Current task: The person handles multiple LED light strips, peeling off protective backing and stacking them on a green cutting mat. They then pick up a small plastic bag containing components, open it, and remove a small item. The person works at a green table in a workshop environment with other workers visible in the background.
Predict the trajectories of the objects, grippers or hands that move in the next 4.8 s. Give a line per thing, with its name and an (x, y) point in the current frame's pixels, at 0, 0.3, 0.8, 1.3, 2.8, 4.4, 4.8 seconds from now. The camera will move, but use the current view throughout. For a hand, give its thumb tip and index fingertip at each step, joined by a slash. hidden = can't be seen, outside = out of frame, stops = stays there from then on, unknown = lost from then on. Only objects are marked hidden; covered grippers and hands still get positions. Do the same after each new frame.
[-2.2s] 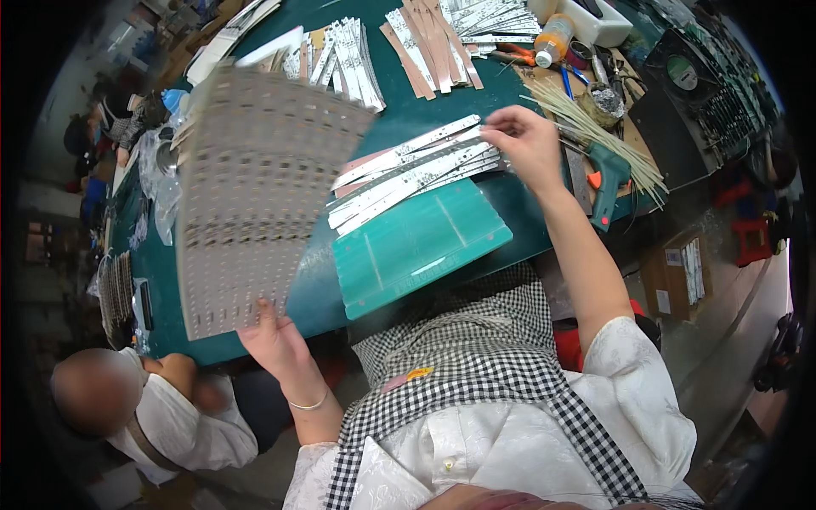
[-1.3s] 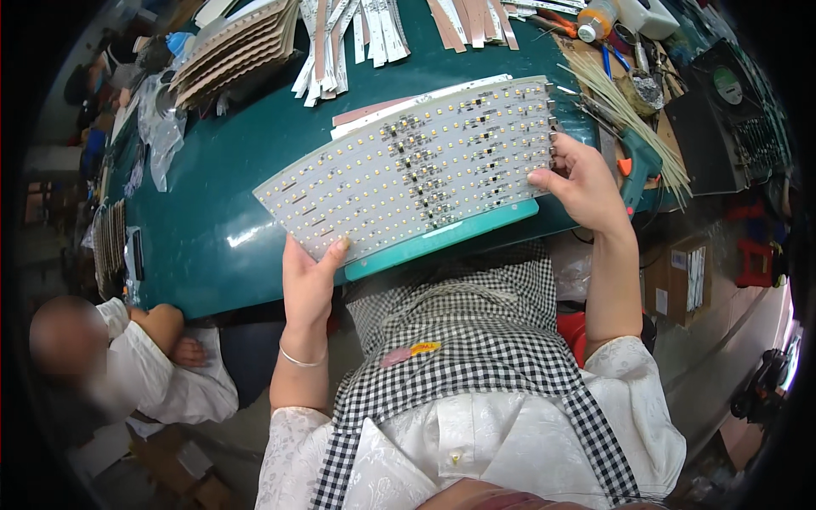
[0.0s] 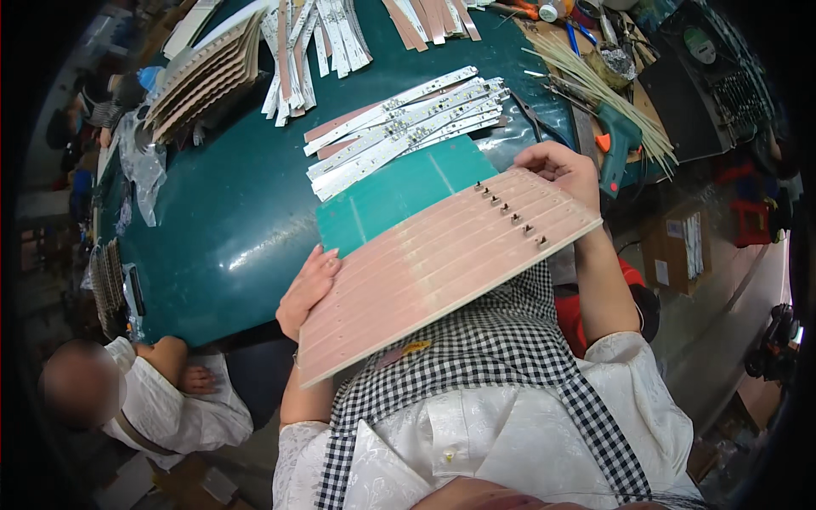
LED circuit board panel: (440, 261) (241, 147) (386, 177) (399, 180) (283, 154) (415, 189) (411, 190)
narrow LED strip: hidden hidden hidden hidden (399, 105) (383, 112) (383, 112)
left hand: (333, 298)/(329, 279) (248, 281)/(217, 264) (341, 269)/(326, 245) (332, 252)/(305, 222) (265, 267)/(239, 248) (327, 244)/(309, 221) (325, 252)/(305, 227)
right hand: (513, 177)/(514, 158) (484, 86)/(481, 70) (497, 149)/(489, 113) (512, 171)/(512, 141) (474, 83)/(474, 72) (510, 156)/(502, 108) (506, 168)/(498, 114)

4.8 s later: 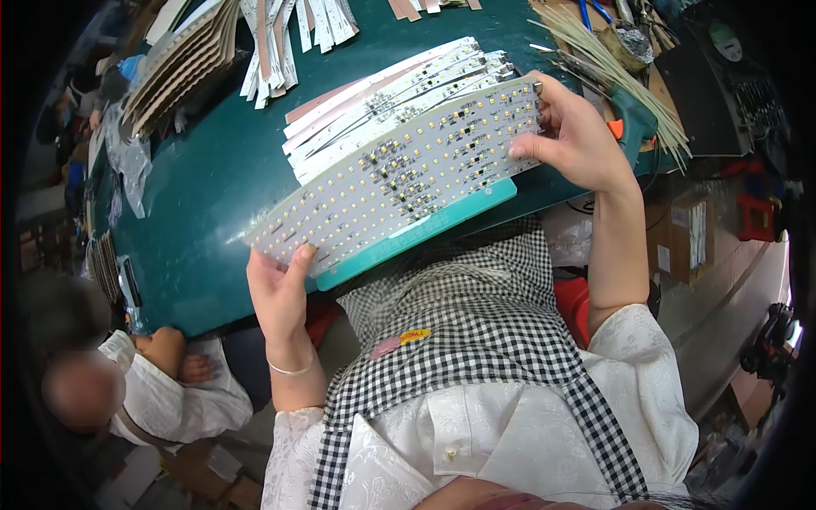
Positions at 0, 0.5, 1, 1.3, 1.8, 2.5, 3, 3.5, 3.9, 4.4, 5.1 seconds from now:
LED circuit board panel: (400, 176) (424, 217) (429, 207) (434, 220) (435, 231) (232, 145) (405, 184) (402, 182) (410, 179) (416, 191) (427, 188)
narrow LED strip: hidden hidden hidden hidden hidden (391, 120) (376, 112) (376, 112) (376, 112) (376, 112) hidden
left hand: (309, 245)/(288, 217) (326, 281)/(309, 279) (324, 273)/(311, 268) (329, 280)/(316, 274) (322, 286)/(311, 274) (223, 276)/(199, 258) (313, 261)/(290, 232) (322, 249)/(301, 225) (332, 245)/(317, 225) (329, 255)/(326, 248) (325, 260)/(323, 253)
right hand: (508, 152)/(501, 91) (525, 171)/(539, 139) (516, 169)/(521, 139) (514, 170)/(527, 153) (513, 157)/(519, 137) (484, 82)/(488, 69) (530, 119)/(507, 101) (512, 149)/(509, 119) (528, 146)/(525, 115) (523, 158)/(519, 124) (531, 153)/(523, 130)

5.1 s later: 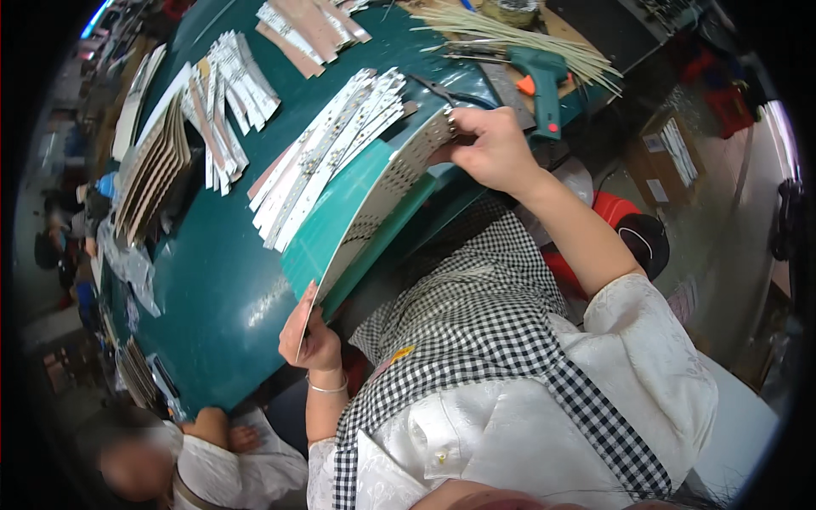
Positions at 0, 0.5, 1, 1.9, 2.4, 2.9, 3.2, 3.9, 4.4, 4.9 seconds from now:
LED circuit board panel: (370, 214) (354, 216) (377, 231) (386, 245) (398, 255) (393, 257) (214, 206) (336, 240) (354, 253) (322, 238)
narrow LED strip: hidden hidden hidden hidden (385, 224) (376, 226) (322, 157) (314, 161) stops
left hand: (312, 305)/(306, 299) (319, 300)/(304, 295) (324, 298)/(320, 300) (337, 303)/(328, 290) (343, 309)/(341, 295) (333, 313)/(330, 295) (249, 315)/(220, 297) (294, 310)/(268, 288) (309, 314)/(300, 316) (287, 313)/(283, 312)
right hand: (451, 146)/(434, 129) (428, 160)/(417, 124) (435, 164)/(441, 145) (438, 161)/(442, 144) (457, 164)/(449, 148) (453, 158)/(440, 142) (396, 107)/(387, 96) (418, 155)/(398, 128) (432, 156)/(424, 142) (429, 163)/(422, 149)

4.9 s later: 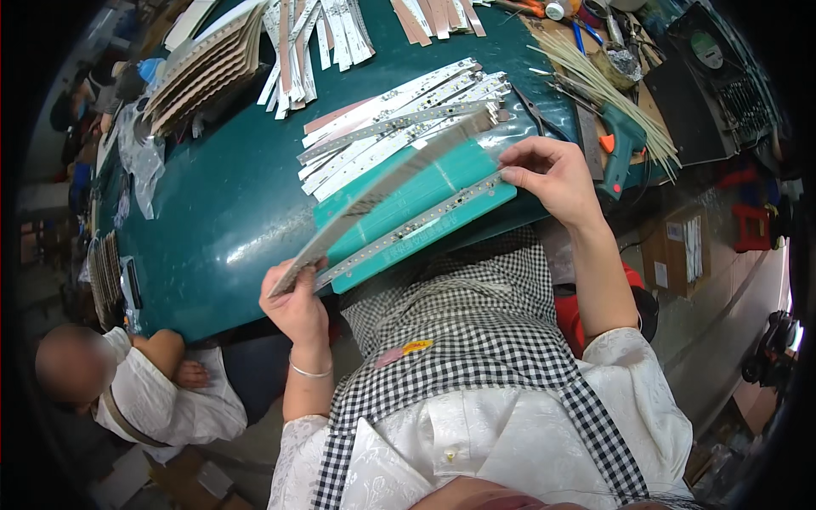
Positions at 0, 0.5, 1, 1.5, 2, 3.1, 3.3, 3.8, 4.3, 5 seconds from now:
LED circuit board panel: (370, 201) (243, 169) (361, 175) (407, 207) (411, 208) (424, 211) (417, 213) (416, 220) (415, 234) (406, 216)
narrow LED strip: (408, 228) (395, 197) hidden hidden hidden hidden hidden hidden hidden hidden
left hand: (305, 264)/(299, 261) (232, 281)/(224, 271) (292, 262)/(278, 255) (347, 261)/(329, 240) (335, 262)/(308, 234) (338, 266)/(330, 261) (333, 270)/(324, 259) (386, 239)/(375, 240) (389, 249)/(396, 233) (318, 268)/(330, 243)
right hand: (504, 172)/(502, 156) (521, 127)/(530, 120) (490, 66)/(486, 55) (506, 161)/(496, 121) (511, 165)/(501, 136) (520, 167)/(519, 153) (500, 173)/(499, 149) (497, 179)/(501, 172) (510, 183)/(504, 178) (518, 162)/(507, 153)

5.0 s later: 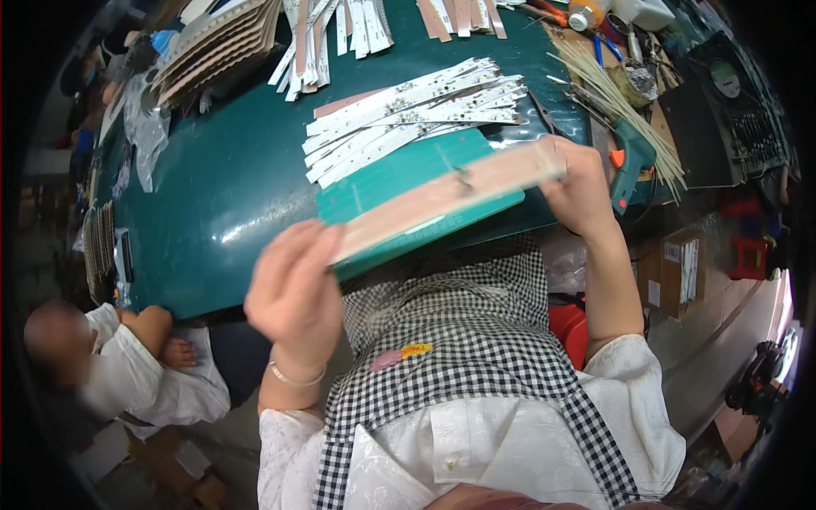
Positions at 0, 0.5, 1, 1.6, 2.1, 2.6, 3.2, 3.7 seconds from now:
LED circuit board panel: (414, 210) (414, 210) (421, 209) (428, 220) (302, 110) (205, 194) (357, 221) (410, 222)
narrow LED strip: (440, 191) (418, 125) hidden hidden hidden hidden hidden hidden
narrow LED strip: hidden hidden hidden hidden (425, 195) (406, 135) stops
left hand: (319, 254)/(335, 230) (356, 248)/(357, 224) (383, 226)/(385, 204) (379, 238)/(391, 224) (293, 235)/(290, 224) (351, 242)/(336, 234) (441, 274)/(444, 246) (348, 252)/(345, 240)
right hand: (530, 168)/(521, 157) (506, 112)/(498, 102) (520, 166)/(514, 147) (537, 176)/(539, 171) (535, 148)/(532, 137) (478, 182)/(480, 145) (487, 192)/(484, 181) (494, 188)/(490, 178)

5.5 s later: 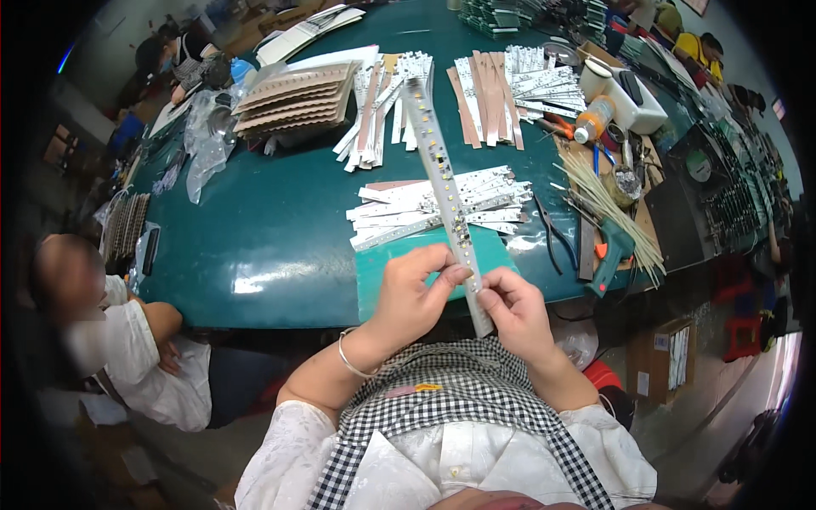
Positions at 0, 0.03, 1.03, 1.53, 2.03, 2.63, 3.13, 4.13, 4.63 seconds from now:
bundle of thin pale sticks: (612, 214) (612, 214) (612, 214) (597, 200) (591, 199) (714, 213) (690, 250) outside hidden
left hand: (465, 276)/(459, 270) (464, 276)/(459, 274) (481, 312)/(479, 297) (416, 282)/(417, 264) (396, 276)/(397, 258) (385, 271)/(387, 252) (392, 306)/(399, 289) (482, 222)/(486, 229) (460, 221)/(466, 225)
right hand: (483, 286)/(478, 288) (478, 292)/(474, 294) (544, 259)/(531, 258) (622, 231)/(626, 208) (623, 231)/(618, 219) (684, 207)/(675, 217) (667, 235)/(651, 243) outside outside

